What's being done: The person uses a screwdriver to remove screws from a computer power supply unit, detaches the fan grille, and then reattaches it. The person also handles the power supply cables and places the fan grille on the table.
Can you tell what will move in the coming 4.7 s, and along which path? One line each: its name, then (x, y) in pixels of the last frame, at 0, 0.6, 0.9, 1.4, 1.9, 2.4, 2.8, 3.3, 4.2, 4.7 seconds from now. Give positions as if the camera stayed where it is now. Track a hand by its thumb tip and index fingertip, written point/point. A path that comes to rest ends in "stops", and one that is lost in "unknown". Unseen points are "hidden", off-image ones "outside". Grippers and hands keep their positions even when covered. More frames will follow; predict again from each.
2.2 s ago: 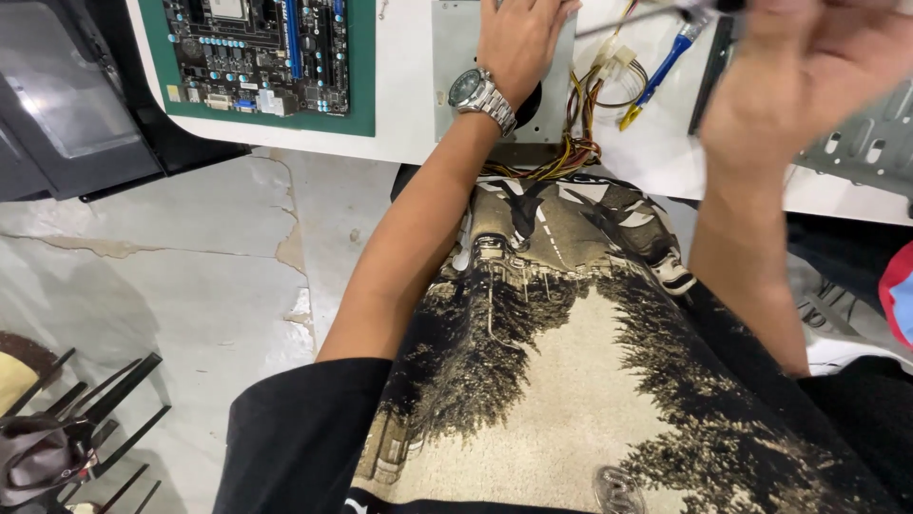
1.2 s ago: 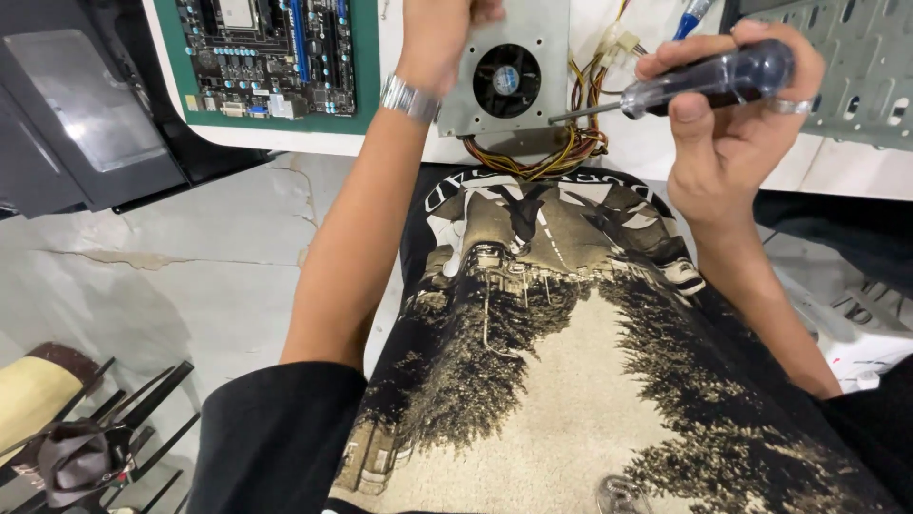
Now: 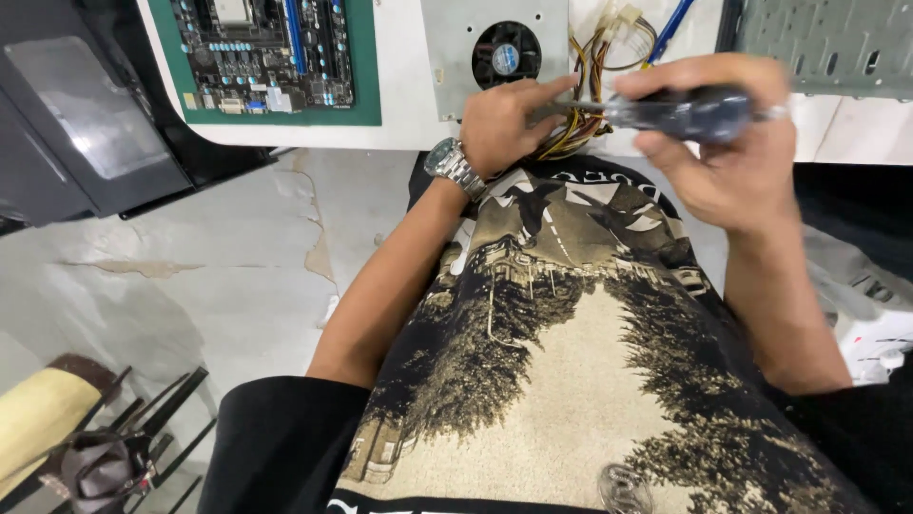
screwdriver with dark translucent handle: (663, 111) (602, 138) (596, 78) (584, 115) (610, 124) (608, 110) (622, 120) (623, 123) (619, 113) (586, 105)
left hand: (565, 116)/(574, 90) (553, 108)/(541, 110) (559, 106)/(544, 96) (567, 103)/(542, 114) (573, 108)/(550, 108) (574, 109)/(540, 111) (587, 121)/(559, 119) (583, 118)/(571, 104) (600, 91)/(622, 55) (580, 108)/(583, 74)
right hand: (638, 142)/(678, 89) (521, 129)/(567, 111) (512, 101)/(580, 46) (521, 121)/(573, 85) (540, 98)/(623, 52) (536, 120)/(630, 50) (574, 97)/(680, 23) (558, 108)/(676, 31) (552, 102)/(639, 66) (526, 137)/(588, 75)

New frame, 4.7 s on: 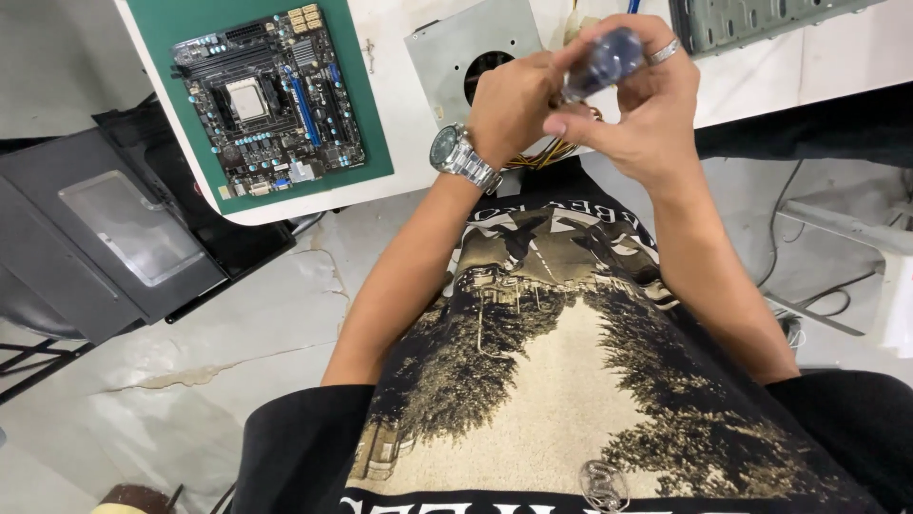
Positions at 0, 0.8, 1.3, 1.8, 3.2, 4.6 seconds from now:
screwdriver with dark translucent handle: (596, 69) (629, 86) (689, 38) (612, 68) (420, 125) (446, 128)
left hand: (577, 101)/(573, 68) (554, 121)/(556, 100) (552, 107)/(542, 109) (437, 171)/(449, 165) (452, 140)/(441, 158) (464, 137)/(454, 148)
right hand: (548, 114)/(592, 42) (586, 84)/(647, 50) (748, 25)/outside (581, 40)/(593, 60) (388, 171)/(399, 133) (470, 198)/(401, 104)

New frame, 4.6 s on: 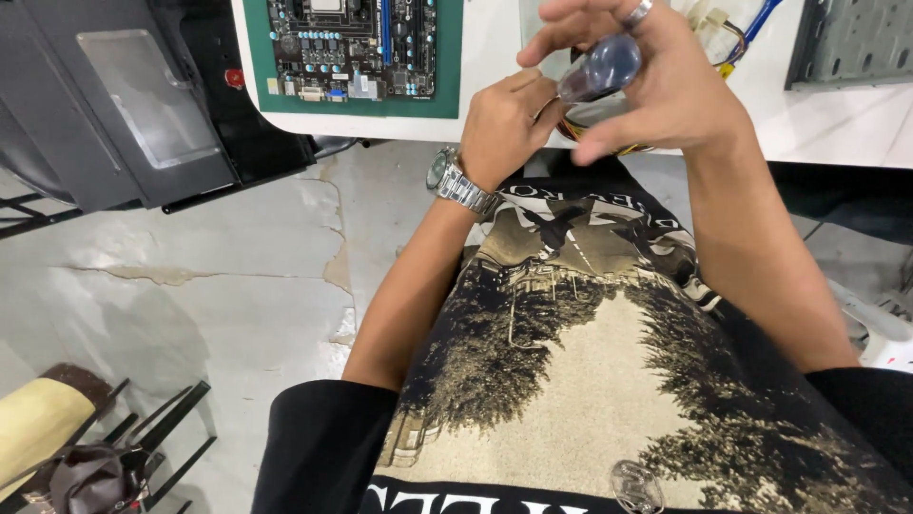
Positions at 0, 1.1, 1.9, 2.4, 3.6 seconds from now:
screwdriver with dark translucent handle: (595, 76) (600, 82) (627, 52) (624, 54) (612, 80)
left hand: (564, 98)/(547, 108) (571, 98)/(550, 87) (568, 103)/(569, 81) (564, 97)/(569, 66) (564, 96)/(546, 99)
right hand: (590, 162)/(552, 33) (566, 115)/(596, 50) (576, 86)/(597, 41) (563, 103)/(589, 42) (556, 117)/(588, 36)

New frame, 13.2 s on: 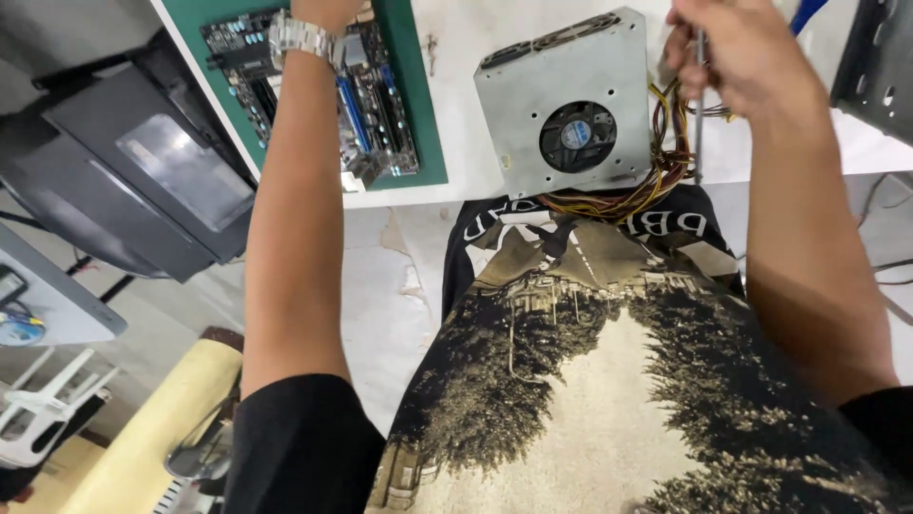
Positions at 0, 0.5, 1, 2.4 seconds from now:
screwdriver with dark translucent handle: (702, 64) (673, 89) (669, 87) (652, 98)
gray power supply unit with fan and cables: (568, 111) (568, 111) (568, 111) (555, 76)
right hand: (678, 5)/(670, 28) (648, 37)/(642, 62) (659, 40)/(641, 74) (617, 95)/(624, 107)

